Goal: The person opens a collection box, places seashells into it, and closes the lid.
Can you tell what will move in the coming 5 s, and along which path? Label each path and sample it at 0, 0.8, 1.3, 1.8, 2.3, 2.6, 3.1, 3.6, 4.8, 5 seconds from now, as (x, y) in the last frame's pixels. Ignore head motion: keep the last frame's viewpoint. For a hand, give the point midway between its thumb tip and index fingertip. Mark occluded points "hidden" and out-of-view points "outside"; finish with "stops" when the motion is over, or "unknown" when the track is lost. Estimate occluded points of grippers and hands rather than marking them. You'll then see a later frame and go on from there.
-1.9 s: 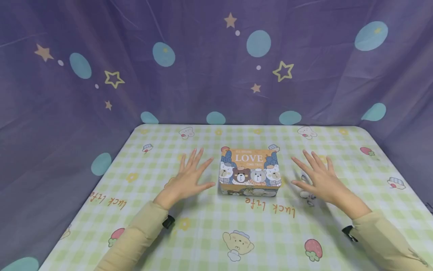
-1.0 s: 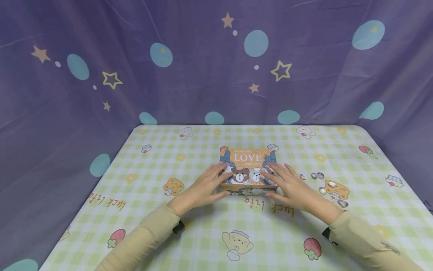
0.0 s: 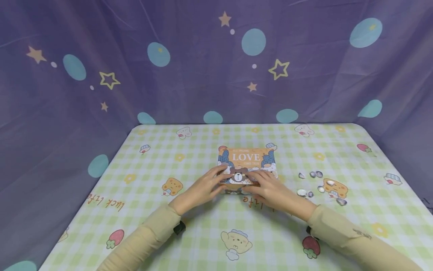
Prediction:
cartoon tin box with hinged lid: (246, 171) (247, 171) (247, 171) (247, 171) (247, 171) (246, 170) (247, 170) (246, 165) (246, 158) (246, 158)
right hand: (243, 193) (240, 189) (241, 191) (242, 191) (243, 185) (243, 176) (244, 154) (253, 134) (268, 125) (267, 127)

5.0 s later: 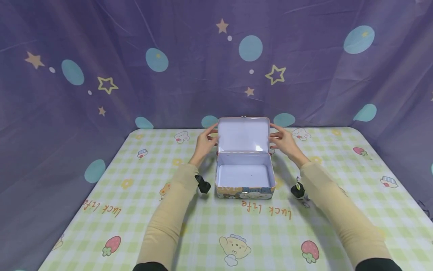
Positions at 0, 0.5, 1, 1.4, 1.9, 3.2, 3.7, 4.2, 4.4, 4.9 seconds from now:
left hand: (213, 130) (214, 135) (213, 141) (213, 142) (212, 144) (212, 163) (213, 166) stops
right hand: (265, 131) (264, 135) (262, 140) (262, 141) (266, 144) (299, 163) (307, 173) (307, 177) stops

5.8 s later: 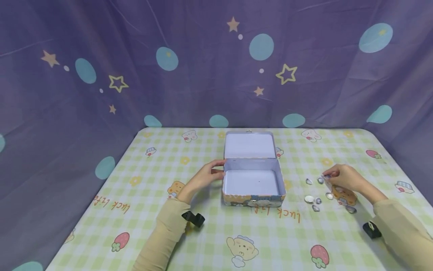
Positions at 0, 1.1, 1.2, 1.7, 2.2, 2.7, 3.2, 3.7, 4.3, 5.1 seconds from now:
small dark purple seashell: (326, 178) (299, 163) (296, 163) (282, 164) (275, 166) (267, 168) hidden hidden hidden hidden
right hand: (320, 177) (292, 164) (289, 164) (276, 165) (269, 167) (262, 169) (265, 168) (281, 165) (298, 169) (322, 182)

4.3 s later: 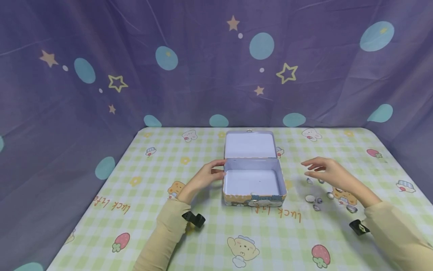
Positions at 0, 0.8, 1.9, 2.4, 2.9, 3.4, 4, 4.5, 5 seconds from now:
small white seashell: (339, 190) hidden (340, 188) (340, 188) (340, 188) (335, 183) (322, 173) (308, 168) (297, 165)
right hand: (299, 168) (323, 181) (330, 190) (330, 190) (331, 191) (327, 185) (314, 174) (300, 169) (288, 166)

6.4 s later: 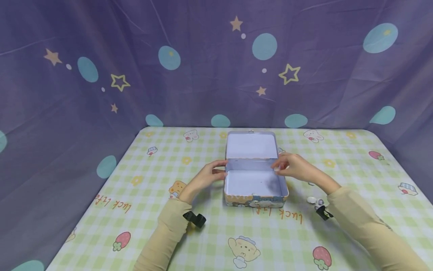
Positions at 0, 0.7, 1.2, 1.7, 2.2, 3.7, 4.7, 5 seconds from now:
small white seashell: (277, 169) (268, 194) stops
right hand: (269, 170) (268, 170) (285, 173) (305, 177) (323, 187) (346, 213) stops

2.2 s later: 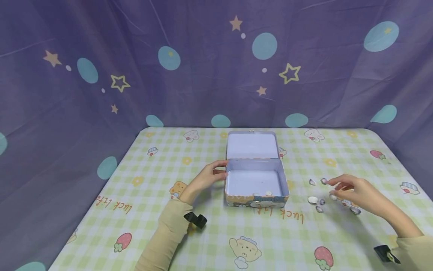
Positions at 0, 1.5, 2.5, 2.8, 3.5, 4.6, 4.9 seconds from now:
gray-purple oval seashell: (355, 211) (355, 210) (354, 209) (353, 209) (339, 193) (311, 179) (302, 177)
right hand: (324, 187) (348, 213) (346, 212) (345, 211) (330, 195) (302, 181) (294, 178)

